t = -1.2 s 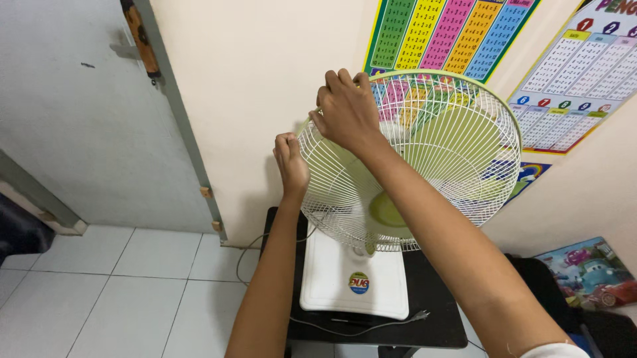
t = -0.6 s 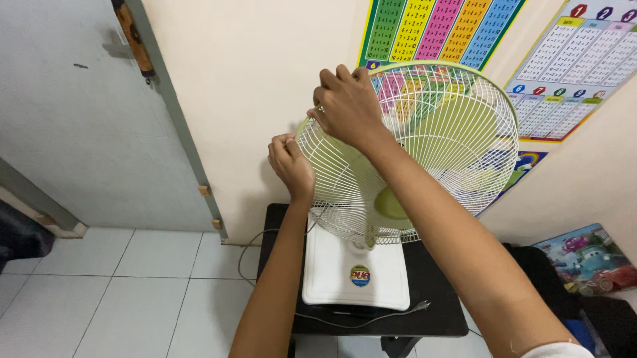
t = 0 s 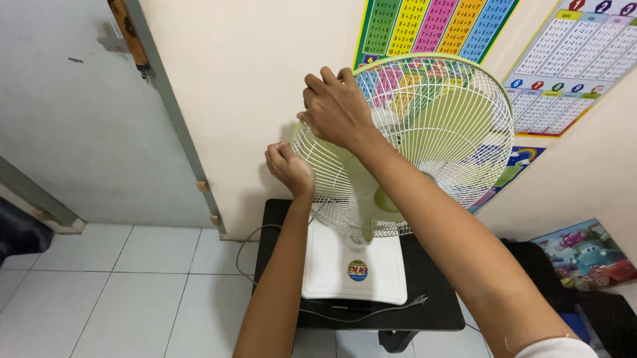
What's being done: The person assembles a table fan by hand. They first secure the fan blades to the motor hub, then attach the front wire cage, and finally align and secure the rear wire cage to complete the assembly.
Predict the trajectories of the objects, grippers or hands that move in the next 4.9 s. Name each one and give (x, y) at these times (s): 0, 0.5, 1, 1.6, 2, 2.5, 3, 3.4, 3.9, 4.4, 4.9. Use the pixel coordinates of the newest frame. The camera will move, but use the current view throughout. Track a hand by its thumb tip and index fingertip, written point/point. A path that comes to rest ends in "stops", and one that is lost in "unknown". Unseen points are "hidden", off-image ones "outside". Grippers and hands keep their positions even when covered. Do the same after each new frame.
green and white table fan with wire cage: (404, 152) (404, 155) (402, 151) (398, 152) (397, 150) (399, 148) (400, 148) (403, 148) (403, 151) (398, 155) (390, 156)
left hand: (283, 144)/(288, 148) (279, 160)/(291, 162) (277, 160)/(290, 163) (273, 166)/(290, 172) (280, 174)/(296, 172) (281, 175)/(297, 180) (301, 196)/(299, 183) (303, 197)/(306, 188) (297, 193)/(295, 181) (286, 182)/(291, 174) (298, 225)/(305, 223)
right hand: (301, 117)/(317, 104) (303, 120)/(309, 116) (289, 150)/(305, 127) (293, 151)/(307, 133) (287, 172)/(296, 161) (283, 171)/(297, 166) (275, 178)/(277, 173) (315, 227)/(312, 224) (315, 218)/(315, 211) (372, 248)/(367, 242) (408, 249)/(393, 245)

